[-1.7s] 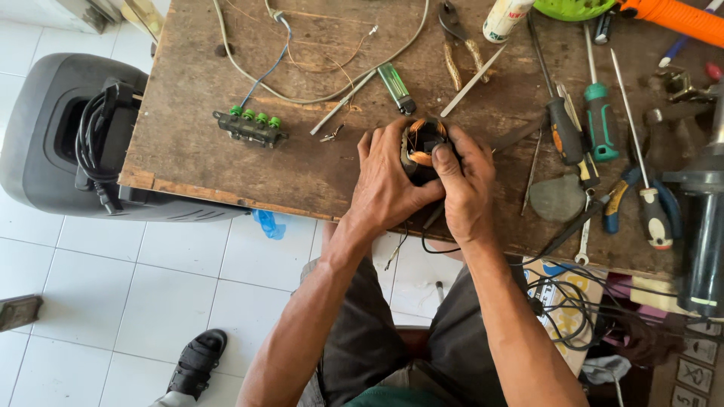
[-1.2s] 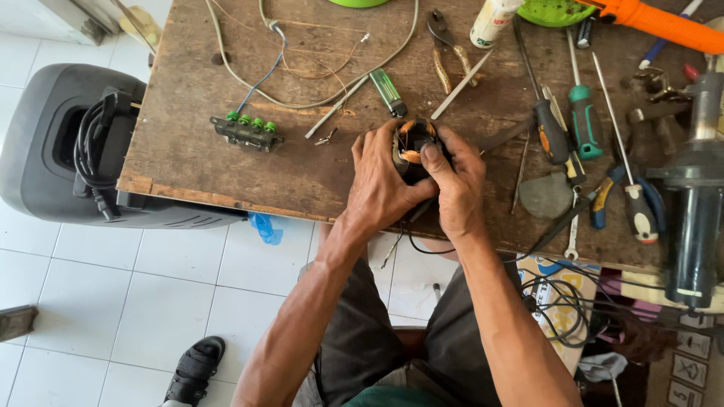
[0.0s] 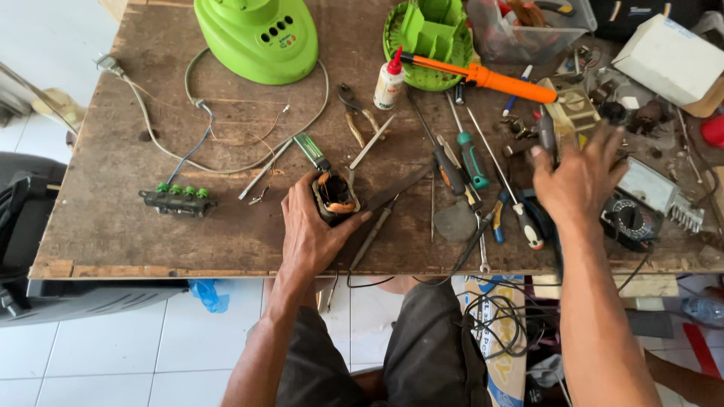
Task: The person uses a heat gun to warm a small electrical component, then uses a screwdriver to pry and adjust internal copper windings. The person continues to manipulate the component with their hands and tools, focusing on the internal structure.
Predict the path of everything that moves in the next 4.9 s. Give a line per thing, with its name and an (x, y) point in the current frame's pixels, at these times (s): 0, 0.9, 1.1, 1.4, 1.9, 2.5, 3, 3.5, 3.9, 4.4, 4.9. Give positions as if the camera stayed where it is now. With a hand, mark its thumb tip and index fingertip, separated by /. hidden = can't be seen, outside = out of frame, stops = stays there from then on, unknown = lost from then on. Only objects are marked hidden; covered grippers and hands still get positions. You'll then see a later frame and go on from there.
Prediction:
right hand: (537, 148)/(568, 129) (531, 171)/(561, 145) (556, 174)/(612, 145) (512, 225)/(545, 198) (437, 211)/(452, 185) stops

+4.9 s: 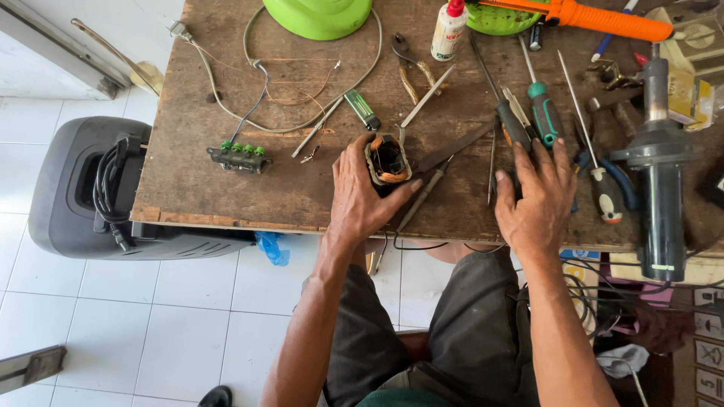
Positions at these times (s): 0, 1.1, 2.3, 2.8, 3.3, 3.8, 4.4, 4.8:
motor stator with copper windings: (387, 162) (387, 161) (387, 160) (387, 160) (387, 159) (372, 153) (351, 148) (356, 149)
flat rusty metal file: (455, 146) (455, 146) (455, 146) (455, 146) (455, 146) (455, 146) (449, 144) (467, 136)
slim dark soldering iron: (422, 197) (422, 197) (422, 197) (422, 197) (422, 197) (422, 197) (407, 219) (421, 221)
left hand: (420, 188)/(372, 135) (419, 186)/(373, 136) (416, 187)/(371, 134) (416, 186)/(370, 134) (416, 188)/(371, 134) (410, 179)/(355, 133) (384, 161)/(331, 131) (392, 161)/(337, 128)
right hand: (500, 171)/(515, 146) (501, 171)/(516, 146) (501, 171)/(515, 146) (502, 171)/(515, 146) (504, 169)/(516, 145) (503, 170)/(515, 146) (393, 231)/(390, 200) (405, 192)/(401, 165)

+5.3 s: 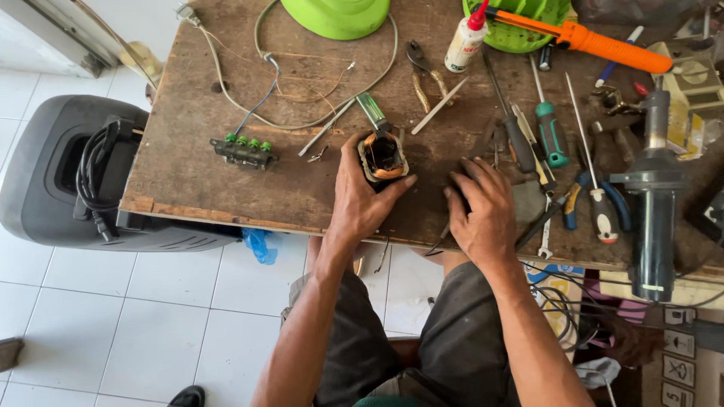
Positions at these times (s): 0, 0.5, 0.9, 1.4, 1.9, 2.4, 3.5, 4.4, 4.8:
motor stator with copper windings: (382, 157) (389, 160) (391, 161) (391, 160) (407, 173) (411, 175) (403, 168) (396, 172) (397, 173)
small folded sandpaper strip: hidden hidden hidden hidden hidden hidden (490, 165) (507, 127) (427, 194)
left hand: (416, 179)/(366, 132) (421, 187)/(372, 134) (422, 186)/(377, 132) (423, 180)/(376, 131) (421, 205)/(395, 144) (421, 205)/(398, 149) (434, 198)/(391, 141) (432, 196)/(393, 144) (419, 195)/(392, 147)
right hand: (446, 188)/(450, 175) (448, 185)/(451, 174) (452, 186)/(456, 173) (451, 186)/(455, 174) (416, 185)/(431, 138) (408, 187)/(420, 144) (476, 162)/(485, 148) (505, 144)/(500, 130) (437, 200)/(425, 191)

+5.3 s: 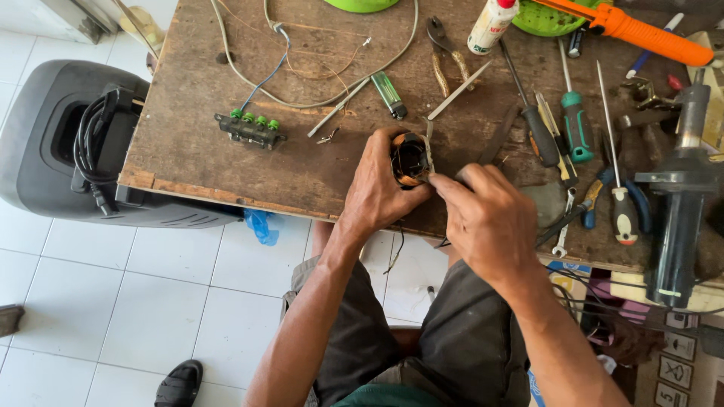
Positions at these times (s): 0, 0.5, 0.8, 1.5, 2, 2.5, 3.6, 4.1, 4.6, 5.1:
small folded sandpaper strip: (428, 176) (449, 173) (433, 168) (460, 166) (459, 185) (440, 178) (461, 174) (457, 151) (443, 153) (429, 154)
right hand: (447, 185)/(434, 183) (444, 176)/(441, 160) (427, 181)/(432, 171) (455, 173)/(450, 156) (454, 188)/(449, 173) (433, 183)/(428, 169) (450, 180)/(451, 165) (444, 150)/(441, 145) (416, 180)/(436, 142) (413, 167)/(422, 132)

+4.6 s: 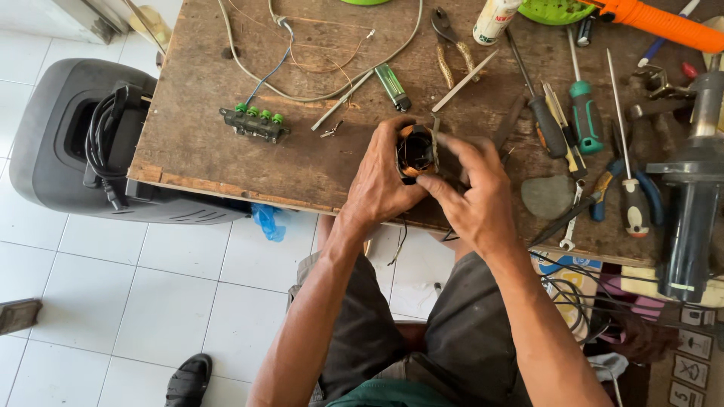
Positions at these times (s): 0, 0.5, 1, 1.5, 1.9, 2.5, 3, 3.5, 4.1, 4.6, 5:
motor stator with copper windings: (417, 153) (411, 145) (417, 149) (414, 147) (411, 144) (410, 151) (413, 153) (428, 157) (444, 168) stops
small folded sandpaper strip: (446, 143) (431, 145) (456, 158) (468, 160) (465, 156) (444, 168) (452, 170) (456, 127) (479, 173) stops
left hand: (434, 178)/(412, 115) (429, 171)/(404, 114) (442, 178)/(413, 118) (448, 174)/(408, 118) (444, 174)/(399, 112) (435, 174)/(394, 113) (430, 185)/(399, 119) (455, 183)/(418, 130) (465, 191)/(440, 137) stops
right hand: (418, 171)/(439, 133) (415, 159)/(425, 123) (459, 164)/(457, 156) (469, 163)/(465, 154) (463, 161)/(459, 144) (451, 174)/(448, 170) (453, 183)/(451, 171) (457, 138)/(447, 130) (484, 183)/(482, 173) (477, 183)/(472, 177) (480, 180)/(471, 178)

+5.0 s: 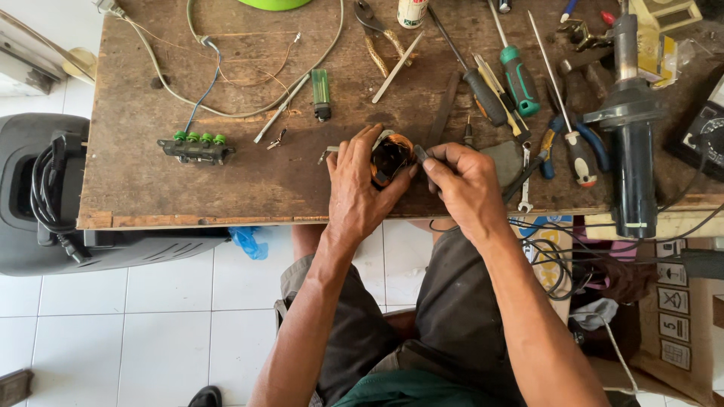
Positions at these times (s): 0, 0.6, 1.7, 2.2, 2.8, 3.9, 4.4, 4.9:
motor stator with copper windings: (391, 158) (391, 156) (369, 122) (369, 126) (371, 132) (372, 139) (382, 140) (372, 136)
left hand: (417, 171)/(384, 130) (418, 170)/(382, 130) (364, 155)/(349, 93) (380, 155)/(368, 146) (398, 162)/(392, 165) (385, 167)/(343, 120) (390, 169)/(353, 119) (390, 164)/(342, 107)
right hand: (428, 161)/(420, 162) (427, 161)/(421, 164) (427, 153)/(433, 126) (425, 153)/(434, 126) (425, 152)/(433, 126) (405, 152)/(421, 113) (407, 138)/(406, 119) (426, 136)/(421, 130)

